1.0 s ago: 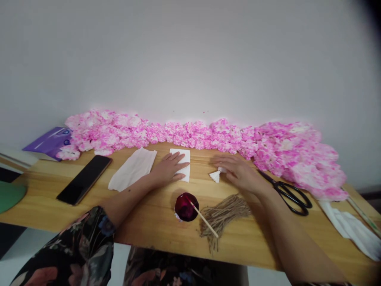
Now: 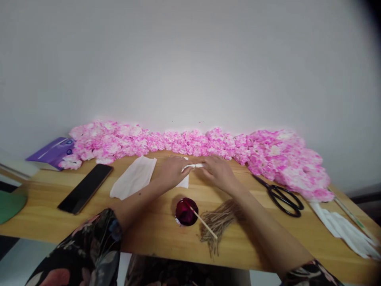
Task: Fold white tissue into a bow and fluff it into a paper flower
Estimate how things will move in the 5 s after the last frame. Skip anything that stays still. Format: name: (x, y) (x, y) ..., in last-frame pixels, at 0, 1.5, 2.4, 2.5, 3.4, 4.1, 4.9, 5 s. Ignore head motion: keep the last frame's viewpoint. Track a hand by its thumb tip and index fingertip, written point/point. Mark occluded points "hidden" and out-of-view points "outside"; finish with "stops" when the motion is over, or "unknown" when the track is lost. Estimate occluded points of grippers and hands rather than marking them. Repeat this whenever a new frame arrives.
right hand: (203, 168)/(198, 165) (201, 174)/(200, 155) (204, 169)/(201, 168) (202, 172)/(199, 166) (203, 170)/(198, 159) (201, 171)/(198, 169) stops

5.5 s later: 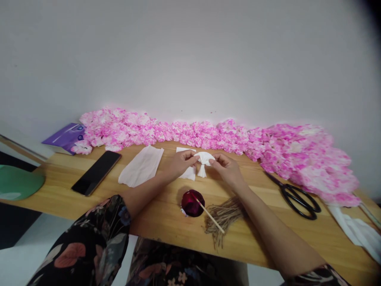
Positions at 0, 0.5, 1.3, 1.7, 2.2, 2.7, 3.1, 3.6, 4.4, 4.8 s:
white pleated tissue bow: (203, 163) (204, 163) (205, 157) (203, 158) (203, 163) (202, 170) (210, 164) (211, 165) (210, 166) (205, 165)
left hand: (201, 157)/(198, 164) (201, 157)/(200, 160) (202, 163)/(201, 159) (194, 158)/(199, 156) (194, 160)/(200, 160) (196, 162)/(202, 162) (191, 161)/(195, 161) (191, 160)/(193, 162) (191, 161)/(194, 162) (205, 171)/(208, 166)
right hand: (210, 160)/(209, 163) (209, 160)/(209, 163) (206, 166)/(204, 163) (210, 166)/(204, 162) (208, 164)/(206, 151) (206, 168)/(202, 165) (213, 165)/(210, 163) (211, 167)/(209, 163) (214, 169)/(210, 163) (209, 167)/(205, 164)

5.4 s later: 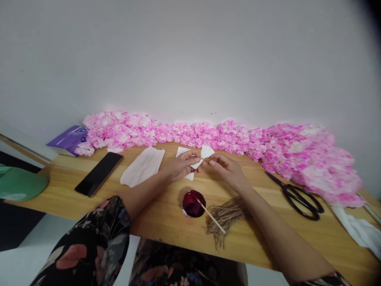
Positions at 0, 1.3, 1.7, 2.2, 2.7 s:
left hand: (201, 160)/(198, 159) (204, 166)/(203, 171) stops
right hand: (210, 162)/(208, 161) (209, 162)/(210, 168) (209, 162)/(207, 165) (210, 160)/(210, 169) (209, 161)/(210, 168)

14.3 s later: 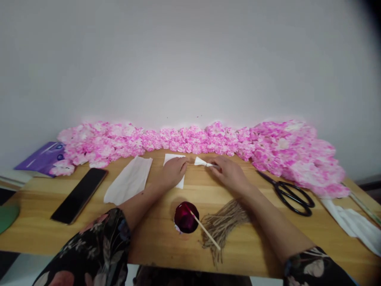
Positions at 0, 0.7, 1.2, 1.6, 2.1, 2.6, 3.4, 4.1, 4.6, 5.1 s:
white pleated tissue bow: (206, 164) (203, 172) (203, 173) (202, 172) stops
left hand: (186, 162)/(189, 161) (188, 164)/(191, 164) (189, 165)/(191, 166) (188, 165)/(191, 166) (188, 166)/(191, 167) (188, 166)/(191, 167) (196, 170)/(198, 168) (199, 174)/(200, 165) (198, 172)/(198, 170) (200, 170)/(196, 170)
right hand: (211, 165)/(207, 164) (207, 172)/(205, 171) (208, 172)/(204, 171) (208, 172)/(206, 171) (209, 172)/(204, 171) (209, 173)/(205, 171) (207, 171)/(204, 170) (204, 171)/(200, 168) stops

